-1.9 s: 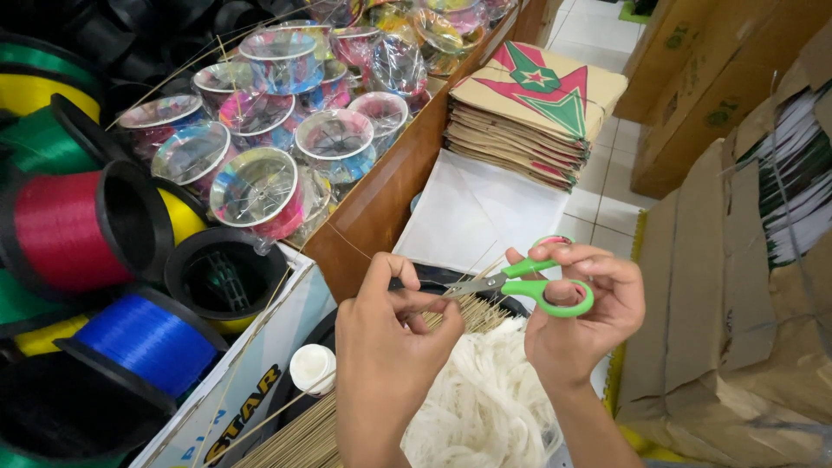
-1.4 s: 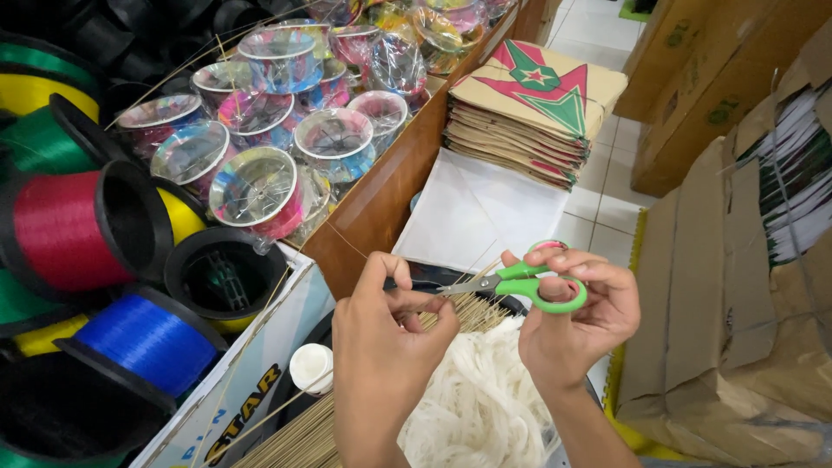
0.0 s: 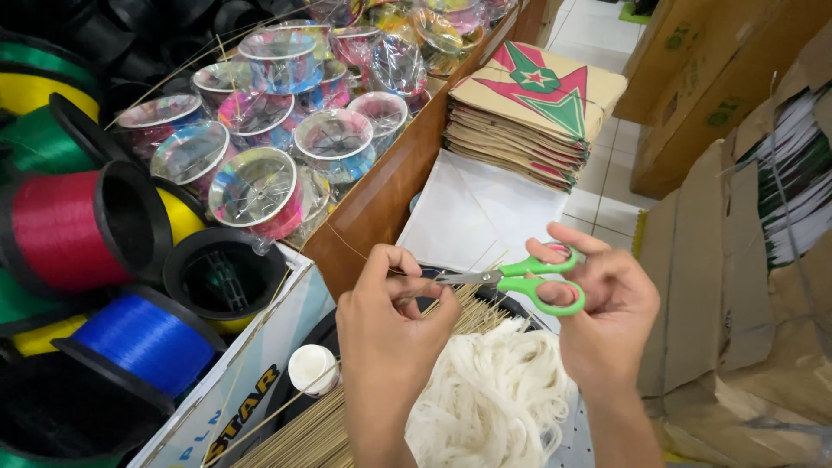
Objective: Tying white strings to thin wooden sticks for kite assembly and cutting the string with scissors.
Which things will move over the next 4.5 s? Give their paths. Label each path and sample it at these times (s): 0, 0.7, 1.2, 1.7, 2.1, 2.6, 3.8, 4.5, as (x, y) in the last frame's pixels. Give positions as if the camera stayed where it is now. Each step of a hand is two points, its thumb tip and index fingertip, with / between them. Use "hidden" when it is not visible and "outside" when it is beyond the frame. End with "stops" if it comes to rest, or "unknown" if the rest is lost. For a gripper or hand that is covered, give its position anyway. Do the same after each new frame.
green-handled scissors: (515, 277) (497, 289) (466, 308) (495, 313) (489, 364) (494, 342) (492, 329) (479, 326)
left hand: (443, 297)/(417, 287) (436, 288)/(417, 272) (435, 282)/(429, 254) (437, 286)/(424, 252) (439, 288)/(421, 251) (435, 285)/(416, 249) (438, 292)/(402, 287) (437, 292)/(402, 289)
right hand: (545, 282)/(575, 289) (527, 307)/(549, 290) (470, 337)/(477, 292) (488, 327)/(478, 320) (499, 398)/(481, 375) (508, 342)/(485, 354) (484, 359)/(485, 355) (484, 357)/(501, 343)

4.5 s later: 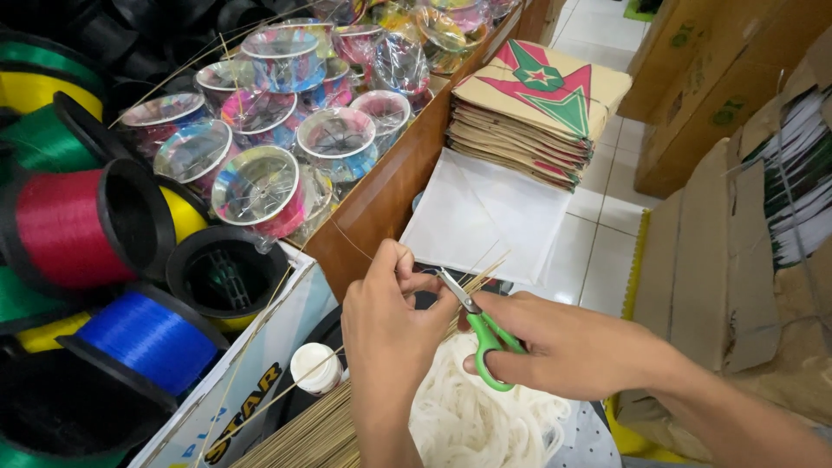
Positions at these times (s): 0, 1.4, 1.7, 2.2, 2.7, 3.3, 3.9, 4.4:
green-handled scissors: (480, 328) (549, 366) (533, 372) (518, 382) stops
kite frame of thin crossed sticks: (279, 396) (270, 405) (272, 403) (272, 402) (264, 401) outside outside outside
thin white string: (354, 243) (347, 244) (349, 243) (350, 244) (350, 246) (385, 268) (515, 295) (469, 288)
left hand: (437, 294)/(402, 290) (421, 294)/(394, 296) (422, 294)/(397, 295) (424, 291)/(401, 295) (433, 291)/(411, 290) (479, 314)/(463, 321) (543, 390)/(537, 385) (527, 384)/(489, 373)
right hand: (484, 359)/(501, 346) (548, 405)/(567, 358) (535, 393)/(553, 378) (507, 357)/(509, 376) (443, 332)/(443, 343) (462, 284)/(460, 301) (495, 233)/(501, 250) (501, 230)/(507, 245)

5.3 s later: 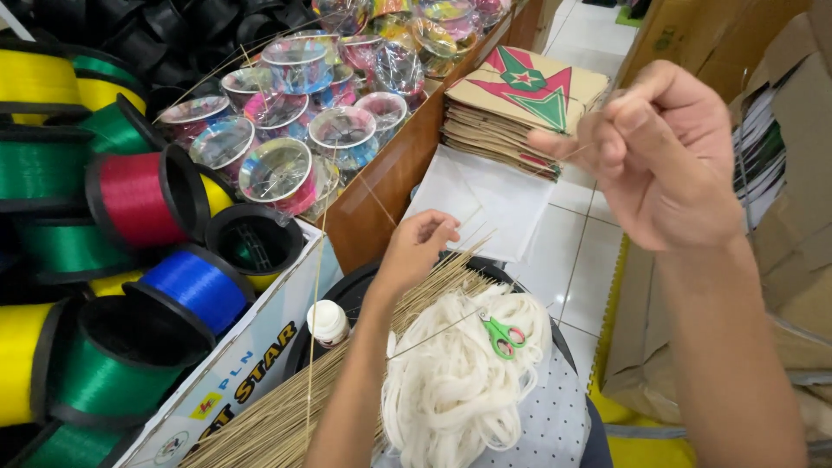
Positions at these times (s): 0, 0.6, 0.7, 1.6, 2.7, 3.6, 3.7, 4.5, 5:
thin white string: (501, 192) (490, 205) (477, 211) (471, 221) (486, 220) (496, 188) (497, 187) (434, 171) (432, 192)
left hand: (450, 223)/(459, 230) (446, 218)/(456, 217) (448, 208)/(457, 204) (470, 249)/(465, 229) (464, 258)/(465, 242) (466, 247)/(453, 228) (479, 248)/(469, 227) (383, 194)/(395, 192) (430, 187)/(431, 179)
right hand: (628, 113)/(617, 124) (567, 113)/(564, 126) (505, 173)/(493, 176) (482, 205)/(477, 217) (508, 186)/(504, 196) (543, 120)/(534, 126) (549, 105)/(539, 118) (564, 147)/(546, 143) (448, 207)/(438, 164)

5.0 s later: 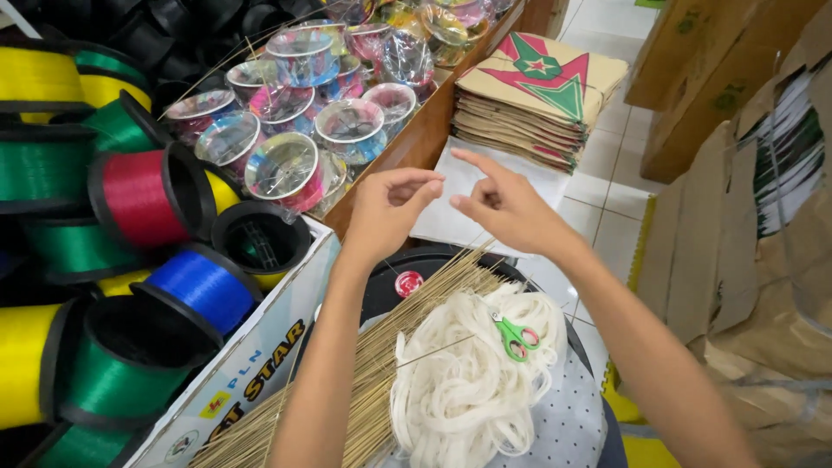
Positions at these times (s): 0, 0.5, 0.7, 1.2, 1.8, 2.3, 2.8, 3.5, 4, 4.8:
kite frame of thin crossed sticks: (283, 396) (283, 396) (283, 396) (332, 393) (283, 404) (276, 409) (264, 421) (188, 455) outside (439, 435)
thin white string: (445, 189) (425, 193) (418, 202) (401, 221) (369, 184) (363, 195) (358, 200) (339, 233) (264, 225) (419, 262)
left hand: (442, 184)/(444, 176) (383, 213)/(376, 205) (351, 250)/(342, 240) (339, 262)/(338, 251) (330, 211)/(341, 196) (333, 221)/(331, 208) (332, 225)/(337, 220) (273, 235)/(278, 225) (274, 202)/(279, 190) (401, 195)/(397, 181)
right hand: (461, 205)/(450, 159) (476, 164)/(476, 183) (499, 175)/(499, 146) (467, 207)/(460, 198) (378, 215)/(375, 227) (315, 270)/(317, 283) (315, 259)/(321, 274) (256, 269)/(262, 287) (262, 240)/(260, 250) (431, 293)/(426, 313)

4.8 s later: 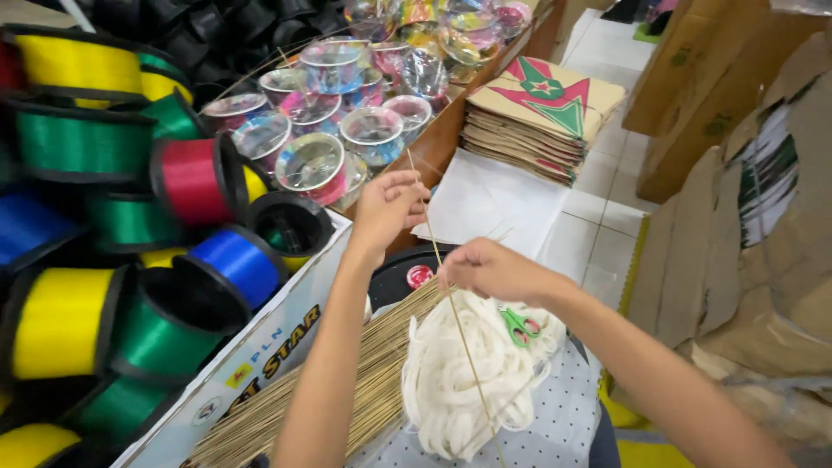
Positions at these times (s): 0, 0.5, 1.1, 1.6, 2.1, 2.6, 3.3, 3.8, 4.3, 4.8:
kite frame of thin crossed sticks: (468, 351) (458, 353) (454, 326) (455, 316) (451, 309) (450, 302) (447, 299) stops
thin white string: (435, 247) (465, 223) (454, 206) (455, 210) (455, 207) (457, 205) (440, 208) stops
left hand: (421, 188)/(417, 178) (451, 250)/(447, 218) (444, 225)/(446, 213) (452, 228)/(448, 212) (453, 225)/(430, 198) (464, 220)/(457, 212) (436, 206)/(444, 213) (437, 213)/(429, 199) (443, 212)/(440, 201) (443, 211)/(440, 201)
right hand: (447, 273)/(441, 290) (489, 190)/(474, 204) (470, 176)/(454, 188) (473, 175)/(447, 180) (491, 166)/(448, 170) (503, 163)/(451, 165) (441, 207)/(433, 207) (448, 196)/(442, 193) (447, 197)/(441, 195) (450, 202)/(442, 198)

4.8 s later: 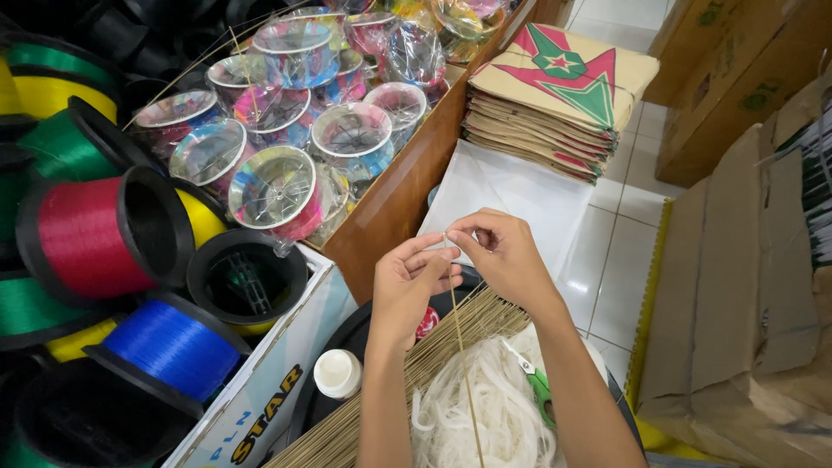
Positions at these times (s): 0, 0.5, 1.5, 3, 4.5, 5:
right hand: (457, 239)/(446, 234) (460, 240)/(450, 239) (447, 225)/(446, 228) (476, 239)/(469, 243) (465, 233)/(462, 205) (465, 237)/(456, 212)

